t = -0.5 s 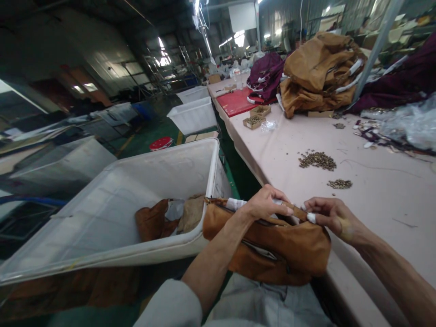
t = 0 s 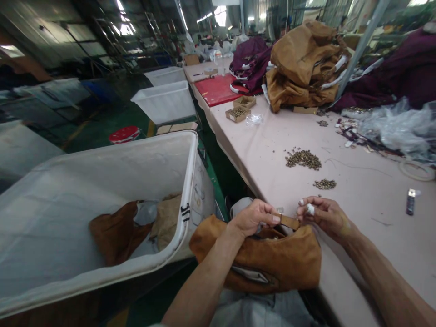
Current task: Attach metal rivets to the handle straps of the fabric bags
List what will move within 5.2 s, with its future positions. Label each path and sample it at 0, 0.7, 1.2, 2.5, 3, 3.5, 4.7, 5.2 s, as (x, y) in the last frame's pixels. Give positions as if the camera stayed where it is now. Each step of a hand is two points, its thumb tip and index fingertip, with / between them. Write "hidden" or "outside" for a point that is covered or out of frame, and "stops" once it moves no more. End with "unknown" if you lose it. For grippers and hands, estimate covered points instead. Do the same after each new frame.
brown fabric bag: (260, 257) (245, 247) (243, 251) (251, 251) (255, 252) (258, 254) hidden (195, 244)
small metal rivet: hidden hidden hidden hidden (283, 206) (279, 220) hidden hidden
left hand: (279, 224)/(278, 225) (271, 217)/(269, 217) (266, 221)/(266, 220) (271, 221)/(273, 218) (273, 223)/(273, 219) (278, 226)/(279, 221) unknown
right hand: (308, 212)/(302, 206) (298, 173)/(295, 171) (288, 175)/(289, 177) (295, 181)/(293, 185) (290, 211)/(286, 209) (287, 228)/(283, 228) unknown

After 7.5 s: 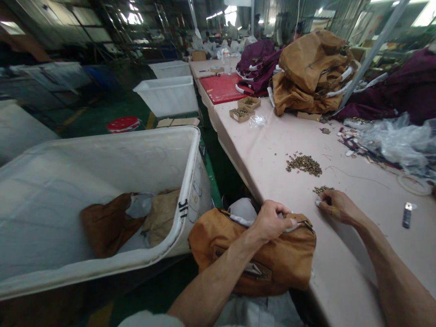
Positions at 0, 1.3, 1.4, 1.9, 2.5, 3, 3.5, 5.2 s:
left hand: (298, 223)/(292, 221) (294, 227)/(292, 224) (294, 228)/(293, 224) (294, 229)/(294, 225) (296, 229)/(296, 218) (297, 229)/(295, 216) (296, 220)/(291, 210) unknown
right hand: (321, 203)/(323, 206) (300, 223)/(306, 226) (301, 224)/(308, 225) (301, 226)/(308, 226) (300, 227)/(294, 215) (303, 225)/(294, 213) (306, 214)/(303, 209) (296, 189)/(290, 188)

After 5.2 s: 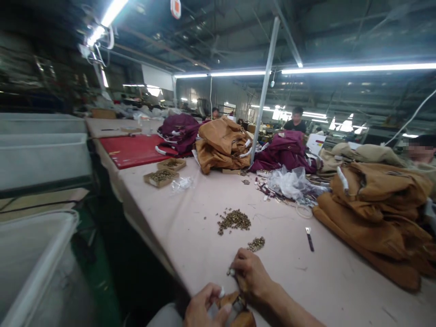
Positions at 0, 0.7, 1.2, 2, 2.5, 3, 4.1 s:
right hand: (240, 269)/(234, 271) (235, 278)/(229, 280) (238, 284)/(234, 284) (247, 307)/(244, 312) (232, 316)/(230, 325) (233, 321)/(230, 326) outside/(232, 311)

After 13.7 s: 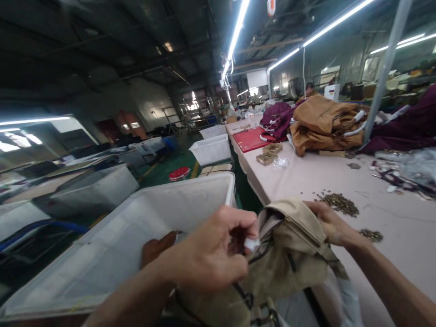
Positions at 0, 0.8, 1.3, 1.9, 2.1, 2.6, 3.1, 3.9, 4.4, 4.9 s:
beige fabric bag with strap: (272, 268) (322, 249) (298, 237) (275, 269) (270, 274) (269, 292) (271, 315) (286, 326) outside (272, 293)
left hand: (244, 263)/(249, 250) (311, 273)/(327, 251) unknown

